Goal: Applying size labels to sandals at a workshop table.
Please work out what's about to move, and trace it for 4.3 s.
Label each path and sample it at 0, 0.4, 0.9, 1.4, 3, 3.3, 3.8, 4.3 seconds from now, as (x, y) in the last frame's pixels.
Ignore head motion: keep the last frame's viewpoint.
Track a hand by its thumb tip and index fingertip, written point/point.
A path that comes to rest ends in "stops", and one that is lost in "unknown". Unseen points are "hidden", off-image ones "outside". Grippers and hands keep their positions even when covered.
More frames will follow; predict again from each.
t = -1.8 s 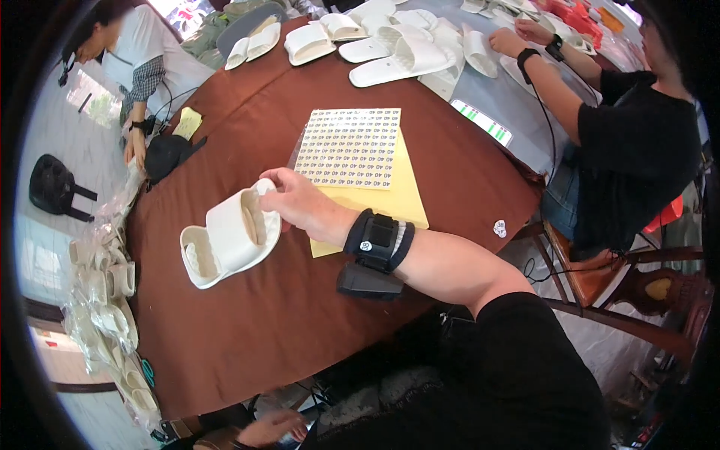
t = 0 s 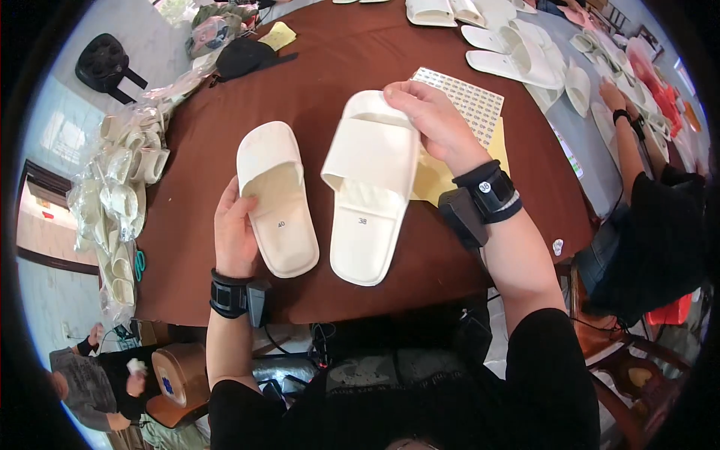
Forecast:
white slide sandal (left foot): (277, 200) (290, 206) stops
white slide sandal (right foot): (370, 189) (357, 195) (352, 193) stops
small round size 38 sticker: (362, 220) (352, 214) (349, 210) (349, 210) (349, 210) (349, 210) (347, 218) (341, 215)
left hand: (253, 198)/(254, 169) (278, 220)/(259, 184) (330, 278)/(332, 248) (356, 272)/(346, 241) stops
right hand: (387, 90)/(381, 93) (367, 127)/(365, 100) (362, 163)/(345, 151) (375, 197)/(355, 193) (371, 195)/(355, 193) (364, 198)/(353, 194) (368, 206)/(357, 201) (363, 207)/(356, 201)

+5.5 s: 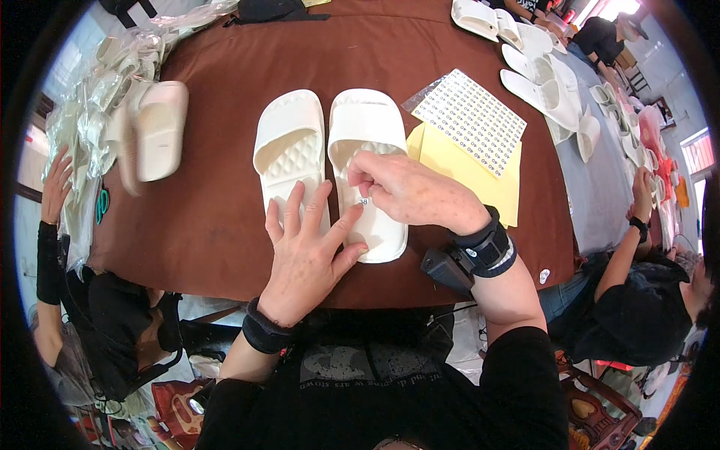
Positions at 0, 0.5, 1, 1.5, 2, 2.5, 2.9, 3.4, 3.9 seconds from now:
left hand: (357, 246)/(356, 209) (357, 247)/(356, 210) (357, 246)/(353, 211) (357, 246)/(354, 212) (350, 244)/(346, 204) (351, 240)/(349, 202) (341, 247)/(343, 212) (290, 232)/(289, 216) (335, 229)/(345, 204)

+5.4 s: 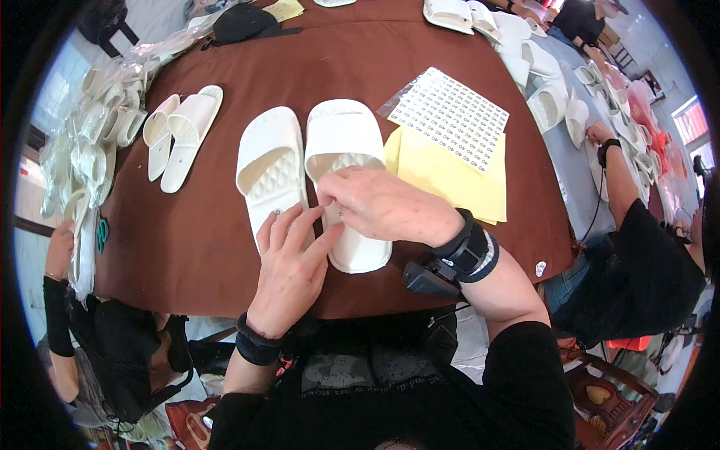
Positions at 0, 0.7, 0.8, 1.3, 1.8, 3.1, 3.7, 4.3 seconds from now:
pack of size 40 label sheets: (449, 118) (449, 118) (449, 118) (449, 118) (449, 118) (449, 118) (447, 115) (444, 82)
small round size 38 sticker: hidden (344, 195) (351, 180) (471, 193) (473, 200) stops
right hand: (341, 206)/(336, 202) (351, 184)/(342, 175) (360, 175)/(350, 163) (470, 184)/(474, 180) (478, 195)/(480, 187) (498, 162)/(488, 160) (490, 117)/(502, 96) (499, 81)/(500, 79)

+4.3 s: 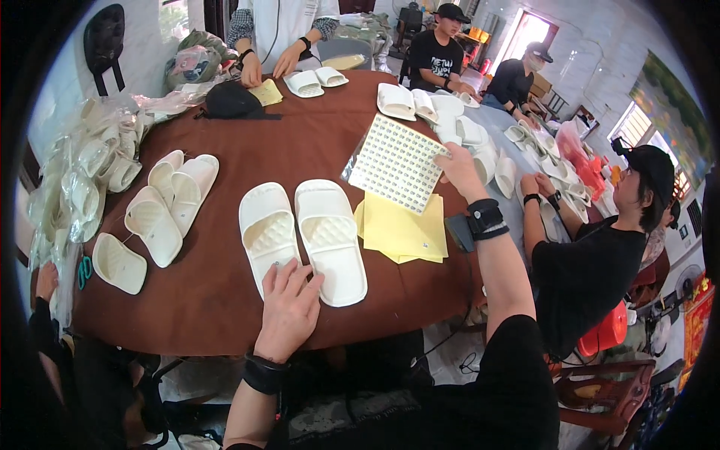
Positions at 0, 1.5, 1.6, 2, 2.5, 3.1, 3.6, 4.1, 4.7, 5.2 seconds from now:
pack of size 40 label sheets: (396, 163) (321, 150) (320, 150) (315, 158) (307, 167) (316, 183) (321, 180) stops
left hand: (315, 295)/(321, 276) (239, 135)/(242, 121) (241, 138)/(246, 125) (266, 155)/(276, 154) (268, 158)/(272, 161) (292, 170)/(295, 162) (332, 197)/(328, 183) (327, 192)/(328, 184) (331, 195)/(329, 180) (326, 191)/(330, 183)
right hand: (438, 157)/(439, 155) (381, 159)/(373, 158) (380, 160)/(372, 159) (371, 168)/(364, 167) (364, 173)/(356, 170) (351, 183)/(362, 160) (321, 220)/(330, 167) (335, 207)/(330, 167) (340, 194)/(328, 172) (343, 191)/(328, 173)

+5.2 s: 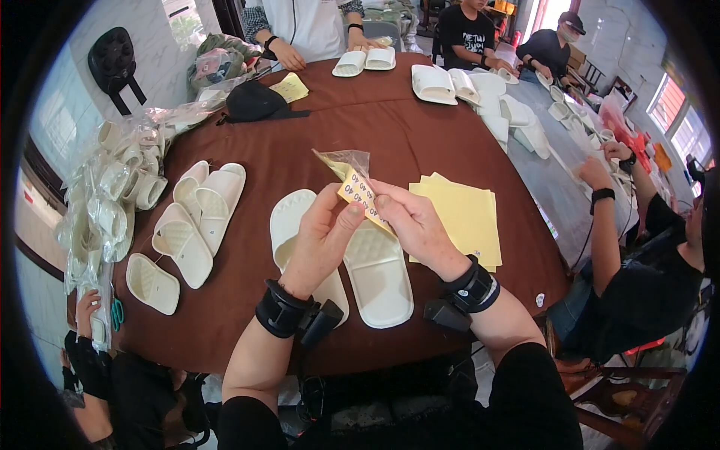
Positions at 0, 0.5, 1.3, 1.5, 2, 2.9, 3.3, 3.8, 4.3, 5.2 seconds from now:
pack of size 40 label sheets: (358, 189) (359, 192) (370, 187) (366, 189) (383, 190) (365, 193) (366, 192) (370, 194) (368, 193) (375, 197)
left hand: (359, 206)/(364, 194) (351, 200)/(363, 190) (362, 208)/(367, 211) (369, 217)/(370, 219) (376, 222)/(375, 211) (346, 202)/(335, 196) (346, 206)/(338, 198) (356, 211)/(349, 201) (355, 208)/(350, 206) (362, 215)/(358, 213)
right hand: (380, 202)/(362, 180) (380, 200)/(367, 184) (373, 210)/(375, 194) (371, 211)/(375, 198) (404, 180)/(402, 178) (392, 209)/(389, 200) (387, 211)/(383, 201) (389, 204)/(396, 201) (387, 208)/(384, 198) (398, 203)/(387, 206)

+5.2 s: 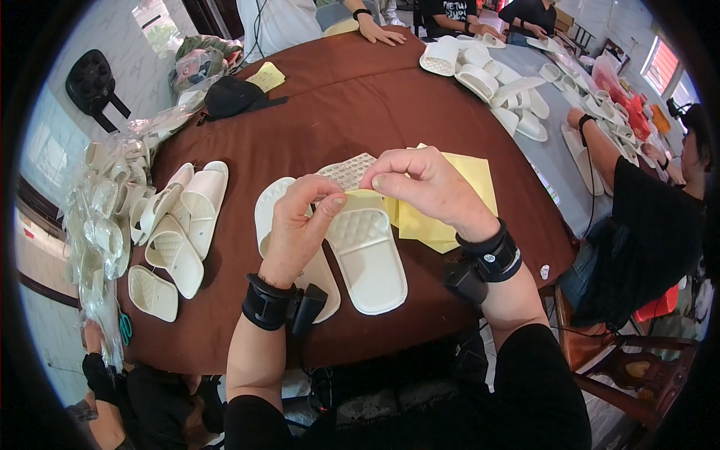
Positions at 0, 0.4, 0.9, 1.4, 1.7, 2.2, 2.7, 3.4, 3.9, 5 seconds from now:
left hand: (341, 198)/(338, 196) (344, 202)/(341, 196) (334, 191)/(338, 191) (329, 189)/(333, 190) (339, 197)/(337, 191) (336, 209)/(347, 207) (338, 203)/(343, 193) (324, 191)/(323, 192) (322, 189)/(328, 187) (289, 177)/(304, 175)
right hand: (376, 181)/(366, 185) (375, 175)/(370, 179) (369, 197)/(362, 186) (366, 209)/(355, 202) (367, 207)/(371, 204) (371, 203)/(374, 198) (375, 195)/(373, 184) (386, 175)/(387, 171) (387, 172)/(390, 169) (387, 155)/(395, 153)

